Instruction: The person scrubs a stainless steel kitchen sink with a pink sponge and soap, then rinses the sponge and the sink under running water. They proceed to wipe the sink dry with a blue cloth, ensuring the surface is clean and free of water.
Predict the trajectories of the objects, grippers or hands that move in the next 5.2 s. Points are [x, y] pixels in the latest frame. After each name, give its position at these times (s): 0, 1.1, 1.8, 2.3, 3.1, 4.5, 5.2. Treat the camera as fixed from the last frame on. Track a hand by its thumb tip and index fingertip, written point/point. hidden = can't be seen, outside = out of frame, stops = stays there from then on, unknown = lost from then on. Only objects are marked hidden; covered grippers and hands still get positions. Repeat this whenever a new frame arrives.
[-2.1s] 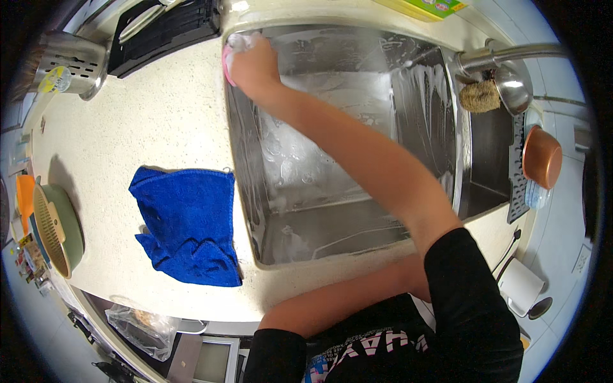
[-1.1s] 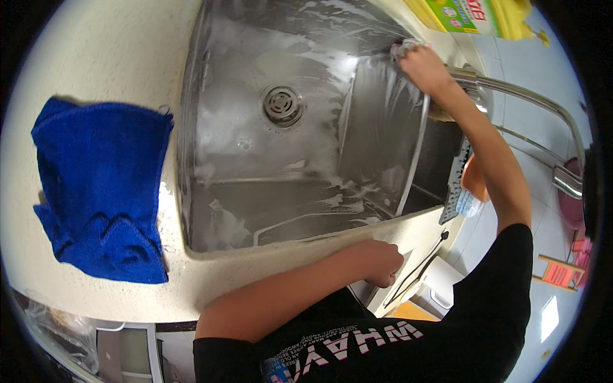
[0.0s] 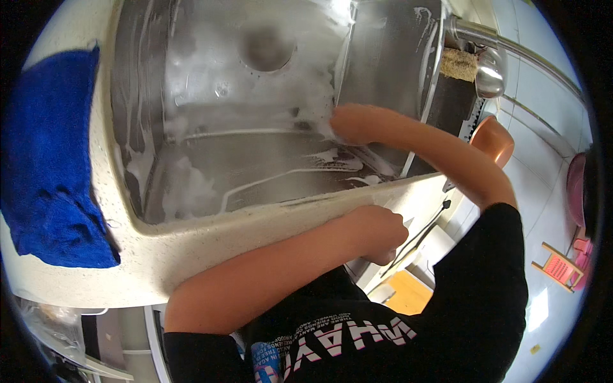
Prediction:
pink sponge: [328, 126] [417, 41] [435, 33] [385, 125] [467, 138] [421, 204] [411, 218]
stainless steel bowl: [489, 73] [489, 73] [489, 73] [489, 73] [498, 71] [513, 152] [491, 150]
left hand: [384, 248]/[375, 243] [380, 248]/[359, 241] [378, 247]/[355, 241] [325, 232]/[314, 235] [489, 93]/[503, 83] [524, 144]/[533, 158] [479, 153]/[503, 153]
right hand: [345, 133]/[343, 130] [416, 52]/[426, 34] [431, 36]/[440, 31] [390, 136]/[389, 125] [474, 142]/[469, 132] [427, 205]/[422, 197] [417, 218]/[413, 210]

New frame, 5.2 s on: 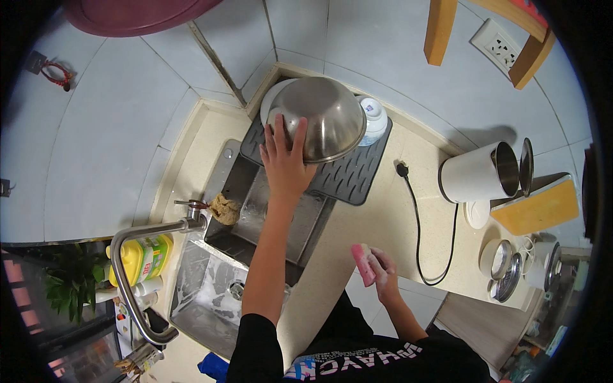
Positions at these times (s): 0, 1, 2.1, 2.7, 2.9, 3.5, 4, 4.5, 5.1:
pink sponge: [364, 264] [359, 260] [219, 142] [207, 145] [202, 170] [175, 223] [232, 115] [232, 160] [227, 206]
stainless steel bowl: [316, 119] [303, 125] [298, 127] stops
left hand: [315, 155]/[304, 119] [309, 173]/[296, 139] [159, 332]/[133, 338] [164, 331]/[160, 332] [160, 326]/[165, 334] [158, 344]/[176, 337] [146, 334]/[173, 322] [143, 334]/[167, 324] [133, 332]/[157, 321]
right hand: [369, 257]/[366, 250] [367, 253]/[361, 246] [218, 141]/[219, 132] [215, 147]/[211, 145] [214, 173]/[209, 175] [185, 219]/[181, 222] [235, 114]/[235, 108] [237, 166]/[227, 154] [229, 203]/[230, 200]

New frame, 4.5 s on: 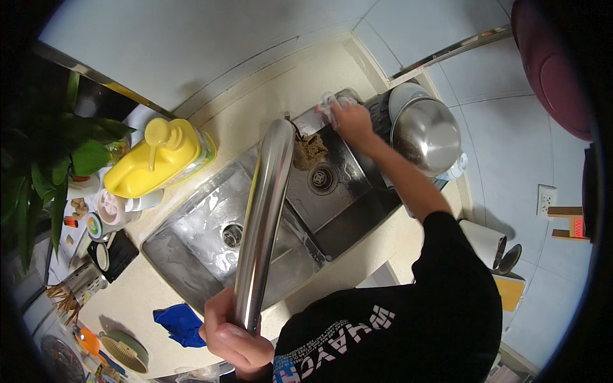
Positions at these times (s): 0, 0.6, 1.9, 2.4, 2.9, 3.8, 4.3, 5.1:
pink sponge: [331, 107] [295, 146] [342, 101] [301, 230] [291, 235] [287, 256] [259, 259] [206, 328]
left hand: [219, 326]/[229, 293] [202, 327]/[222, 292] [185, 320]/[218, 298] [195, 338]/[186, 302] [277, 303]/[271, 296] [282, 300]/[276, 293] [254, 350]/[253, 347] [276, 349]/[280, 340]
right hand: [332, 115]/[332, 98] [301, 145]/[302, 142] [344, 114]/[346, 112] [298, 224]/[297, 216] [282, 227]/[273, 221] [290, 242]/[267, 239] [246, 245]/[241, 250] [177, 324]/[185, 323]

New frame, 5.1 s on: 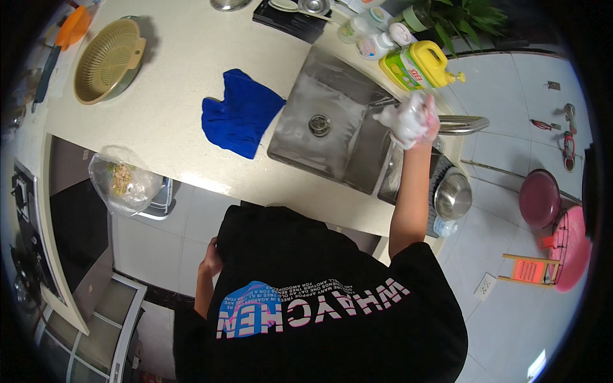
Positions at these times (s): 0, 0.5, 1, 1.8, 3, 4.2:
pink sponge: [410, 120] [378, 122] [322, 138] [343, 135] [354, 125] [375, 125]
left hand: [223, 242]/[229, 238] [198, 226]/[204, 224] [209, 218]/[217, 222] [335, 133]/[338, 130] [357, 106]/[362, 118] [374, 107]/[383, 122]
right hand: [428, 99]/[417, 104] [387, 103]/[383, 120] [324, 148]/[324, 148] [340, 135]/[341, 125] [433, 118]/[434, 122] [426, 119]/[428, 120]

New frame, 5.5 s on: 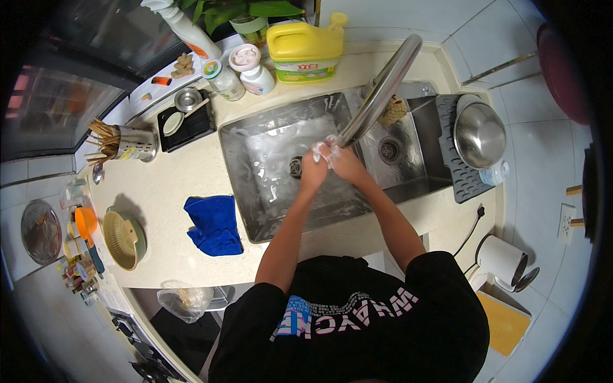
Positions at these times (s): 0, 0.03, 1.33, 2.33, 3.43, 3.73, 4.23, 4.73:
pink sponge: [324, 151] [324, 150] [331, 131] [326, 140] [328, 139] [330, 138] [332, 149] [326, 152]
left hand: [322, 148]/[326, 149] [321, 147]/[325, 149] [327, 124]/[332, 121] [313, 133]/[323, 124] [319, 135]/[323, 131] [322, 132]/[326, 129] [313, 134]/[324, 137] [309, 140]/[325, 144]
right hand: [321, 149]/[325, 151] [321, 147]/[325, 149] [334, 139]/[330, 125] [319, 128]/[321, 131] [397, 84]/[400, 82] [386, 72]/[391, 74] [347, 139]/[343, 136] [333, 145]/[331, 137]

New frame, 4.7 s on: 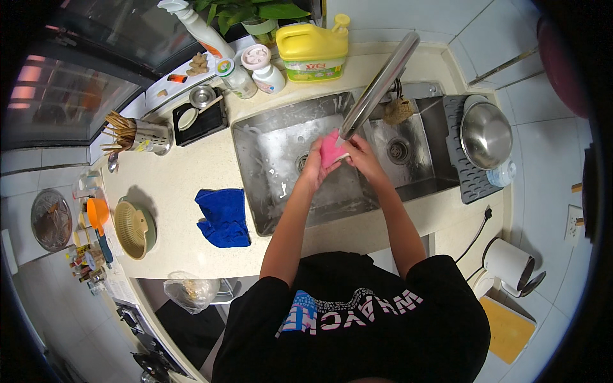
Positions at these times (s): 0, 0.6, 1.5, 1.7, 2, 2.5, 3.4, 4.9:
pink sponge: [332, 149] [334, 157] [328, 141] [331, 141] [327, 148] [326, 156] [268, 167] [297, 167]
left hand: [316, 137]/[332, 142] [321, 139]/[322, 135] [314, 133]/[314, 130] [317, 130]/[330, 139] [309, 130]/[330, 132] [308, 133]/[328, 134] [256, 141]/[265, 149] [287, 150]/[293, 141]
right hand: [339, 142]/[337, 134] [333, 150]/[333, 141] [338, 140]/[337, 127] [338, 151]/[337, 137] [380, 114]/[386, 106] [417, 78]/[407, 76] [436, 159]/[425, 151] [312, 174]/[311, 163]

